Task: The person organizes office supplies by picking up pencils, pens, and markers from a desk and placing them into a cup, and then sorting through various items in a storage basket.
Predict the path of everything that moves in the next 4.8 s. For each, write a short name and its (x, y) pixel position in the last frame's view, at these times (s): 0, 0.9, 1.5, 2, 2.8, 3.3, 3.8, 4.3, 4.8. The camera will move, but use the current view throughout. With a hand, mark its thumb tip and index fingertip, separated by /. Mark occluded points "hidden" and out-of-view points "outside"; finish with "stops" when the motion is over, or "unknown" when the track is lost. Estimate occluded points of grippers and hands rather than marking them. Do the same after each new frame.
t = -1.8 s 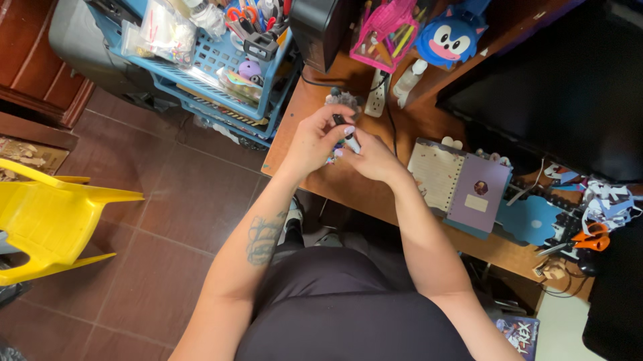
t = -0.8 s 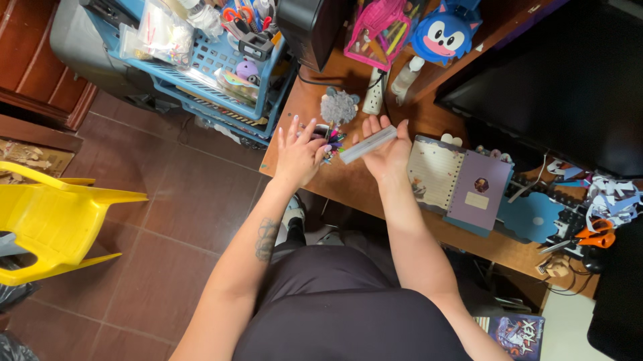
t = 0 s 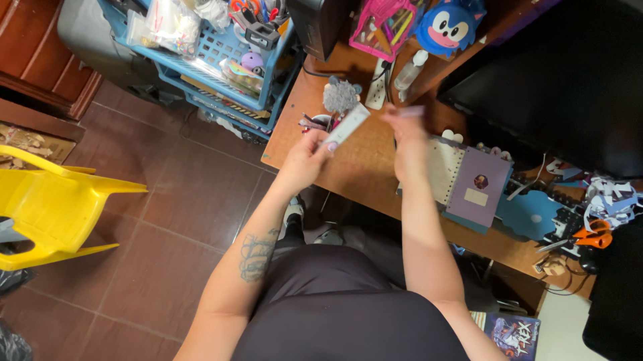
translucent slim plastic case: (347, 127) (280, 131) (194, 83) (87, 3) outside outside outside outside outside
mug of pens and pencils with a fluffy gray topper: (320, 125) (316, 126) (215, 105) outside outside outside outside outside outside
clear plastic bag of small supplies: (173, 26) (173, 26) (173, 26) (173, 26) (173, 26) (173, 26) (173, 26) outside outside
left hand: (334, 146)/(332, 145) (296, 154)/(295, 144) (249, 120)/(247, 120) (185, 58)/(185, 62) outside outside outside (184, 18)/(183, 11) (168, 6)/(171, 10)
right hand: (406, 118)/(391, 115) (318, 148)/(322, 126) (272, 148)/(278, 131) (208, 91)/(205, 58) (207, 48)/(218, 25) (201, 48)/(226, 34) (180, 45)/(198, 27) (177, 47)/(189, 30) (166, 12)/outside

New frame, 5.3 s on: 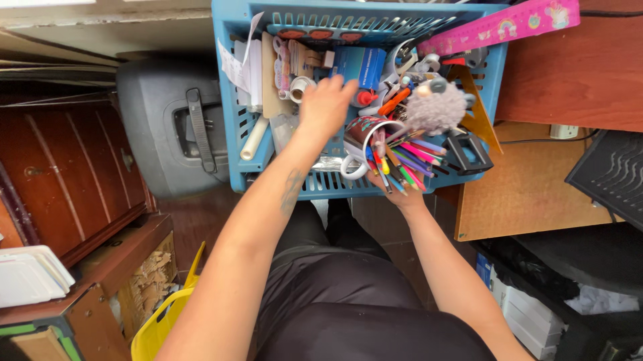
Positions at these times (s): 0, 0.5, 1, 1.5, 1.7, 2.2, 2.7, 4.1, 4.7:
mug of pens and pencils with a fluffy gray topper: (376, 143) (391, 133) (396, 131) (400, 82) (388, 84) (391, 77) (374, 74) (351, 88) (374, 97)
small blue box: (359, 66) (364, 61) (357, 60) (337, 66) (334, 69) (330, 71) (320, 76) hidden (316, 82)
left hand: (340, 101)/(352, 85) (365, 90)/(378, 85) (359, 94)/(373, 85) (346, 94)/(353, 78) (342, 103)/(346, 91) (335, 106)/(344, 87) (332, 121)/(335, 96) (332, 116)/(322, 99) (341, 114)/(337, 109)
right hand: (365, 173)/(381, 145) (372, 167)/(388, 144) (373, 167)/(389, 143) (370, 125)/(401, 94) (376, 117)/(384, 91) (360, 105)/(382, 75) (353, 103)/(395, 59) (346, 118)/(361, 69) (361, 123)/(374, 92)

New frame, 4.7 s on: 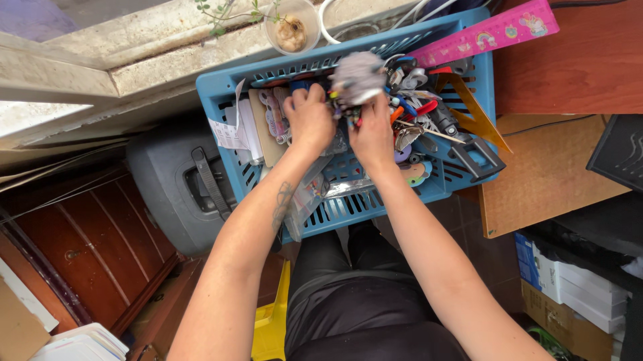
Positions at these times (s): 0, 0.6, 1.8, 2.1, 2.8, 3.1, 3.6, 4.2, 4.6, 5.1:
translucent slim plastic case: (318, 165) (318, 165) (318, 165) (318, 165) (318, 165) (318, 165) (318, 165) (321, 159) (365, 155) (447, 147)
mug of pens and pencils with a fluffy gray topper: (352, 102) (365, 100) (364, 137) stops
small blue box: (300, 87) (309, 92) (314, 108) (330, 95) stops
orange-handled scissors: (397, 113) (397, 113) (397, 113) (397, 113) (397, 113) (397, 113) (397, 113) (397, 113) (397, 113) (382, 135)
thin wooden stick: (444, 135) (444, 135) (412, 137) (404, 137) (388, 142) (398, 139) (431, 150) stops
clear plastic bag of small supplies: (305, 196) (305, 196) (305, 196) (305, 196) (305, 196) (305, 196) (289, 165) (286, 160) (292, 188) (292, 188)
left hand: (331, 116)/(326, 111) (325, 117)/(326, 94) (330, 130)/(339, 97) (354, 124)/(355, 112) (364, 111)/(364, 108) (368, 119)/(362, 99) (315, 161)/(313, 158) (308, 165)/(308, 157) (368, 171)/(363, 147) (376, 144)/(370, 127)
right hand: (350, 125)/(359, 93) (353, 126)/(367, 94) (405, 138)/(400, 126) (410, 142)/(411, 130) (399, 144)/(396, 138) (412, 136)/(417, 119) (352, 173)/(350, 159) (343, 174)/(340, 159) (356, 165)/(355, 148) (464, 147)/(455, 132)

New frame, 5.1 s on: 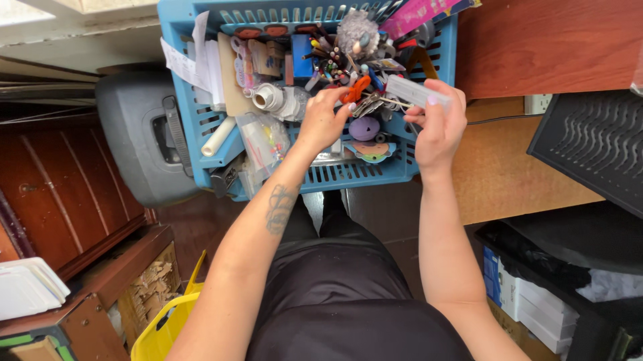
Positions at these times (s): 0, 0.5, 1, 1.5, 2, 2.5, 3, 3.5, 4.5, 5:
translucent slim plastic case: (417, 93) (398, 94) (406, 79) (384, 82) (295, 68) (271, 55) (255, 41) stops
orange-handled scissors: (356, 90) (356, 100) (360, 105) (355, 101) (357, 94) stops
left hand: (351, 106)/(346, 89) (357, 117)/(351, 95) (350, 113)/(350, 94) (343, 106)/(324, 84) (303, 124)/(286, 96) (302, 125)/(287, 92) (295, 128)/(280, 90) (297, 128)/(284, 93) (294, 127)/(283, 99) (292, 131)/(285, 105)
right hand: (434, 97)/(427, 83) (407, 97)/(411, 82) (419, 85)/(425, 74) (412, 85)/(421, 66) (313, 77)/(313, 61) (281, 63)/(281, 46) (289, 76)/(292, 68) (290, 69)/(292, 70) (270, 67)/(289, 76) (265, 67)/(296, 61)

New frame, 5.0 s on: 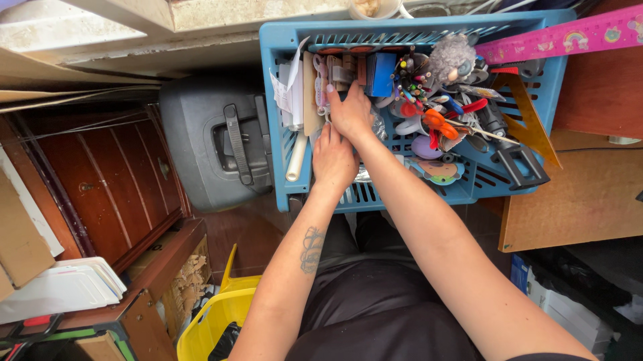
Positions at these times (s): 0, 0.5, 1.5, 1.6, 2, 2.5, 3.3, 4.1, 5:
translucent slim plastic case: (342, 75) (342, 75) (342, 75) (342, 75) (340, 82) (338, 224) (338, 224) (338, 224) hidden
left hand: (355, 154)/(349, 128) (355, 152)/(346, 122) (357, 159)/(349, 132) (357, 157)/(349, 131) (356, 165)/(349, 131) (353, 174)/(345, 137) (390, 241)/(380, 210) (424, 246)/(413, 223) outside
right hand: (329, 90)/(357, 81) (324, 99)/(353, 78) (330, 99)/(359, 76) (328, 99)/(359, 71) (325, 90)/(345, 66) (354, 148)/(357, 121) (422, 208)/(419, 186) (446, 222)/(447, 200) outside

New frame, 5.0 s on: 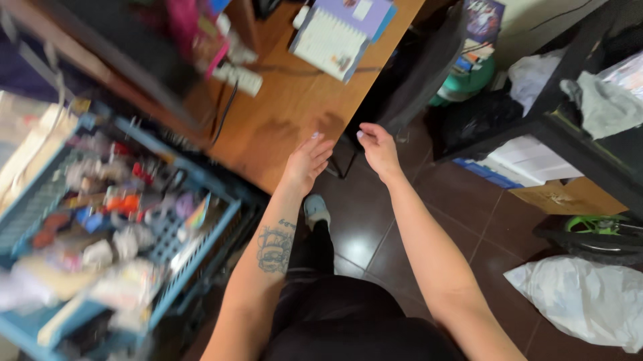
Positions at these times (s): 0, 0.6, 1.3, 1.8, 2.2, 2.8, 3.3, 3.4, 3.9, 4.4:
illustrated spiral notebook with blue flap: (342, 28) (342, 28) (338, 25) (334, 31) (344, 17) outside outside (380, 1) (401, 6) outside
left hand: (314, 137)/(323, 135) (332, 55)/(333, 62) (338, 24)/(332, 28) (341, 23)/(332, 27) (343, 11)/(335, 11) outside outside outside outside outside
right hand: (360, 133)/(363, 126) (366, 38)/(364, 39) (359, 25)/(358, 29) (375, 8)/(368, 23) outside outside outside outside outside outside

